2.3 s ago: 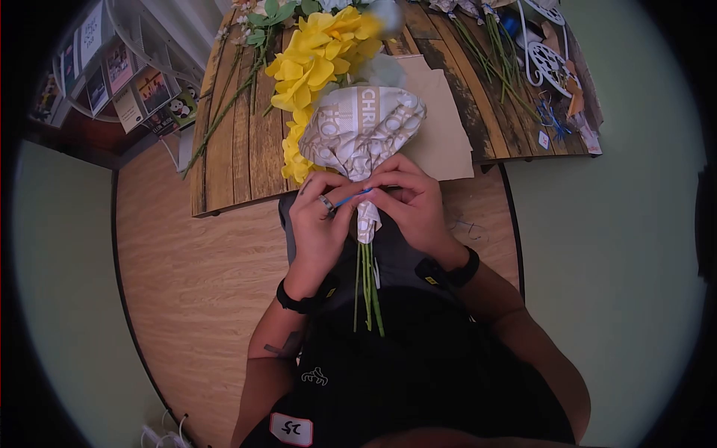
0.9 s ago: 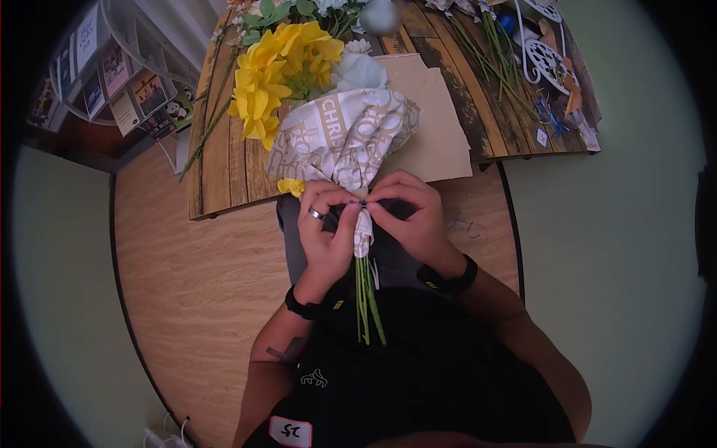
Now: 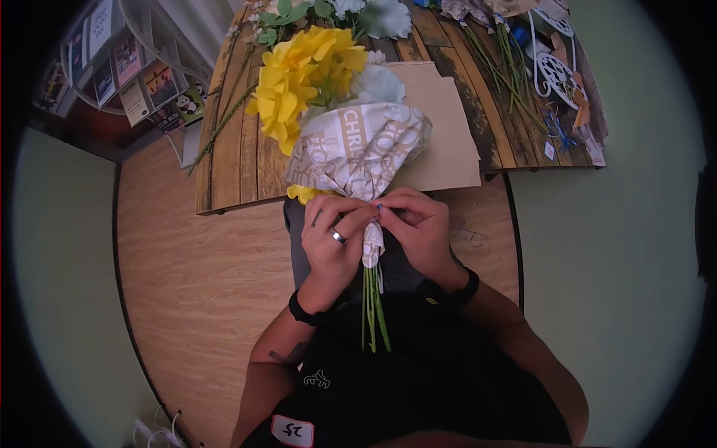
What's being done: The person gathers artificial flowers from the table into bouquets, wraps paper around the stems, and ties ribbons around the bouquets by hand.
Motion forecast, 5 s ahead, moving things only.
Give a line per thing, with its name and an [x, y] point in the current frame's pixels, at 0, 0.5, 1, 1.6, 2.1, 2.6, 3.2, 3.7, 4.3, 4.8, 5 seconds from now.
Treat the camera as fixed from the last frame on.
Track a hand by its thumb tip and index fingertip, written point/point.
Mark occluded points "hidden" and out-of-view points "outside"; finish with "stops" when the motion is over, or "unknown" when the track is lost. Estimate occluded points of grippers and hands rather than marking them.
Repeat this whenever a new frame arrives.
paper-wrapped yellow and pale blue bouquet: [345, 129] [342, 128] [339, 129] [339, 126] [337, 125] [337, 123] [335, 126] [338, 129] [338, 129] [337, 129] [317, 114]
thin blue ribbon: [376, 207] [367, 207] hidden hidden [372, 218] [370, 217] [368, 215] [366, 214] [365, 215] [368, 219] [373, 208]
left hand: [366, 217]/[372, 211] [368, 213]/[362, 195] [368, 220]/[369, 205] [366, 225]/[372, 216] [364, 223]/[362, 213] [361, 223]/[357, 221] [356, 218]/[355, 214] [344, 218]/[350, 210] [340, 218]/[342, 212] [354, 203]/[375, 195] [360, 199]/[373, 186]
right hand: [383, 211]/[376, 199] [381, 215]/[371, 208] [378, 213]/[373, 211] [383, 211]/[376, 203] [379, 219]/[377, 210] [375, 221]/[376, 214] [376, 217]/[379, 211] [382, 211]/[381, 209] [384, 207]/[379, 207] [366, 240]/[368, 219] [376, 231]/[376, 207]

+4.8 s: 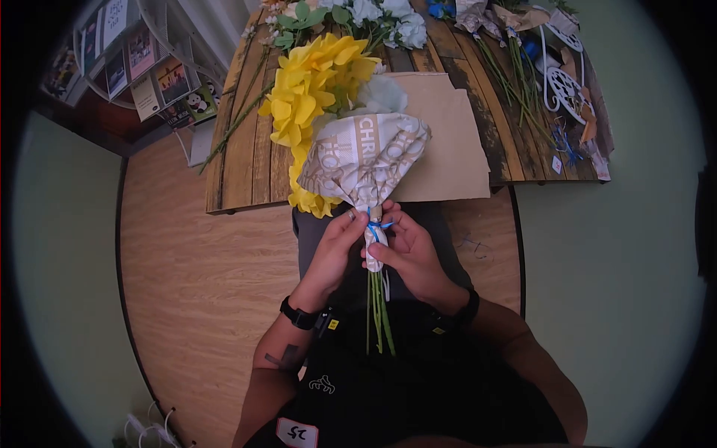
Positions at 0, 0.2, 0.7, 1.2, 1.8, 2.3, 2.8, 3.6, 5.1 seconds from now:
paper-wrapped yellow and pale blue bouquet: [350, 134] [328, 116] [336, 59] [314, 80] [337, 58] outside outside [598, 46] [526, 22]
thin blue ribbon: [376, 226] [379, 211] hidden hidden hidden [453, 60] hidden hidden hidden
left hand: [363, 209]/[384, 203] [370, 206]/[383, 194] [343, 167]/[319, 135] [349, 200]/[335, 169] [358, 164]/[353, 135] [300, 153]/[303, 152] [300, 159]/[303, 158] [303, 156]/[305, 157] [308, 151]/[311, 154]
right hand: [374, 247]/[377, 226] [385, 239]/[385, 214] [366, 227]/[371, 208] [371, 226]/[362, 209] [406, 203]/[383, 204] [487, 132]/[457, 135] [519, 112]/[507, 102] [579, 119]/[570, 112] [562, 99]/[554, 93]

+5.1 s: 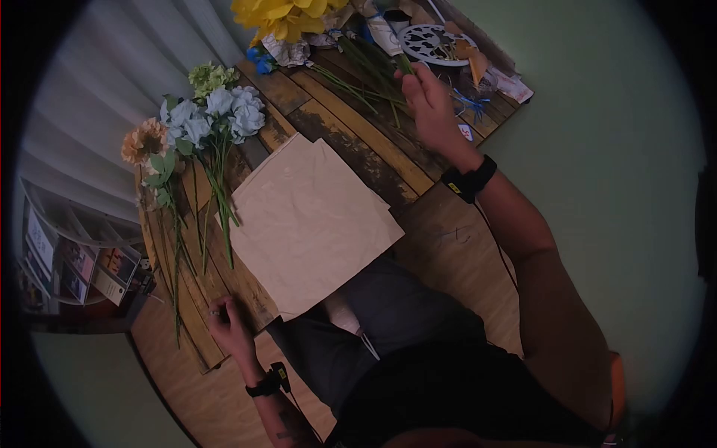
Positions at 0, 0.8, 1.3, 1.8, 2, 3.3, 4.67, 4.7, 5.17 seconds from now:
paper-wrapped yellow and pale blue bouquet: [330, 17] [321, 54] [309, 56] [296, 63] stops
thin blue ribbon: hidden [355, 79] [348, 80] [339, 84] stops
bunch of pale blue roses: [213, 125] [213, 125] [213, 125] [213, 125] [213, 125] [210, 129] [196, 133] [194, 131] [135, 119]
left hand: [227, 303]/[232, 302] [226, 306]/[228, 305] [225, 309]/[226, 306] [225, 311]/[226, 308] [225, 311]/[227, 309] [226, 194]/[204, 187] [178, 210]/[175, 208] [177, 209]/[173, 207] [142, 208]/[139, 205]
right hand: [405, 78]/[395, 77] [384, 107]/[384, 116] [368, 109]/[380, 110] [356, 118]/[353, 93] [341, 175]/[333, 154] [349, 194]/[344, 166] [351, 194]/[347, 173] stops

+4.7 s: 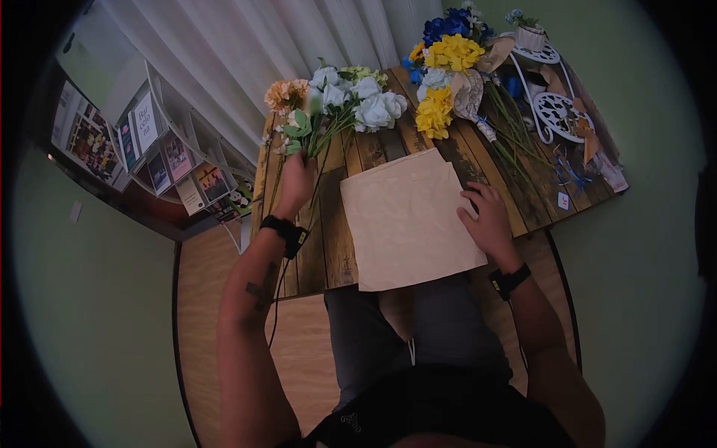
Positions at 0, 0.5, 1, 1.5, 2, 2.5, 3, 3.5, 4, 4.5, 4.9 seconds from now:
bunch of pale blue roses: [347, 108] [301, 73] [296, 117] [308, 118] stops
green hydrangea stem: [364, 76] [364, 76] [364, 76] [364, 76] [365, 83] [354, 67] [377, 2] [487, 80] [477, 94] [502, 131] [487, 134]
left hand: [312, 160]/[308, 157] [284, 143]/[281, 140] [290, 168]/[285, 167] [296, 175]/[285, 167] [336, 174]/[331, 172] [276, 161]/[284, 158] [352, 321]/[354, 312] [391, 325]/[392, 316] [391, 325]/[392, 318] [370, 248]/[373, 244] [352, 167]/[349, 161]
right hand: [464, 212]/[467, 195] [464, 211]/[467, 195] [464, 211]/[467, 194] [464, 211]/[467, 195] [465, 211]/[471, 186] [479, 204]/[480, 187] [469, 164]/[435, 143] [441, 196]/[431, 200] [469, 212]/[462, 210] [491, 209]/[485, 210] [493, 208]/[487, 210]

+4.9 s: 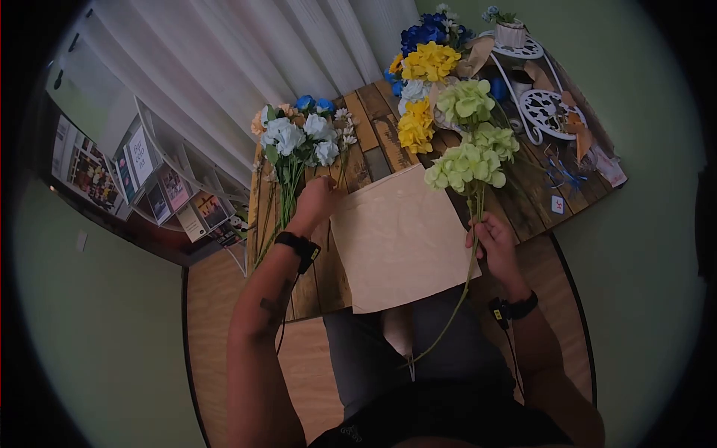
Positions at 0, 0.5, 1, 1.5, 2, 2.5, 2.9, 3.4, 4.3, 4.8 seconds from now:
bunch of pale blue roses: [295, 142] [295, 142] [295, 142] [295, 142] [295, 142] [295, 142] [294, 143] [285, 102] [346, 116] [346, 116]
green hydrangea stem: [470, 143] [461, 146] [472, 131] [462, 139] [481, 166] [498, 146] [480, 140] stops
white daisy stem: [345, 130] [349, 107] [330, 146] [401, 181] [433, 185] [474, 161] [452, 171] [456, 172] [458, 168] [463, 166]
left hand: [337, 191]/[334, 185] [331, 177]/[328, 175] [353, 284]/[354, 278] [404, 333]/[402, 326] [412, 337]/[408, 325] [283, 213]/[278, 209] [289, 194]/[278, 193] [281, 163]/[272, 160] [309, 173]/[307, 172] [292, 185]/[286, 182]
right hand: [478, 223]/[472, 226] [475, 228]/[469, 227] [472, 243]/[468, 235] [417, 292]/[421, 275] [425, 291]/[434, 279] [479, 230]/[478, 220] [468, 231]/[473, 218] [465, 234]/[473, 220] [468, 230]/[471, 220] [469, 229]/[470, 217]

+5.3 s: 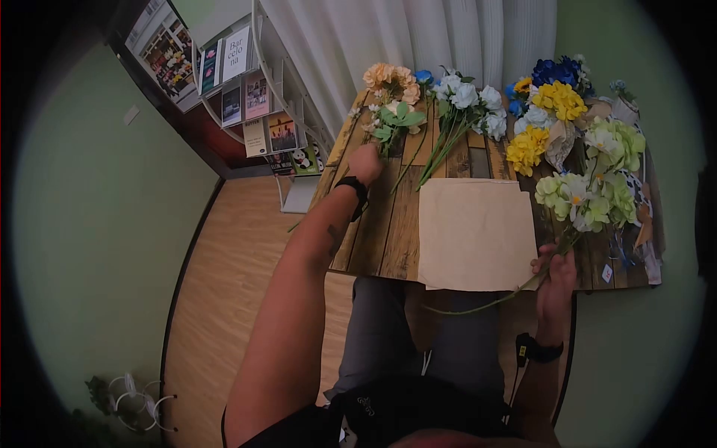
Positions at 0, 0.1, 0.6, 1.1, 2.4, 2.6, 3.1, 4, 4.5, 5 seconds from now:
green hydrangea stem: [594, 181] [598, 186] [571, 157] [635, 81] [495, 110] [466, 93] [482, 107] [615, 149] [649, 182] [631, 195]
white daisy stem: [579, 199] [584, 203] [623, 177] [679, 117] [567, 144] [546, 136] [550, 156] hidden hidden hidden
peach rose with leafy stem: [397, 119] [391, 114] [353, 27] [202, 59] [342, 121] [341, 94] [311, 94] [529, 88] [608, 143] [589, 155]
left hand: [374, 161]/[374, 157] [373, 156]/[373, 152] [337, 122]/[335, 114] [410, 184]/[395, 158] [448, 254]/[465, 243] [453, 244]/[461, 244] [429, 257]/[448, 242] [513, 227]/[520, 191] [422, 158]/[423, 151] [429, 135]/[426, 132]
right hand: [558, 253]/[558, 236] [561, 258]/[558, 241] [577, 261]/[561, 264] [591, 220]/[572, 218] [481, 254]/[467, 231] [484, 259]/[460, 240] [497, 254]/[452, 280] [520, 250]/[496, 263] [569, 257]/[550, 269] [571, 253]/[554, 264]

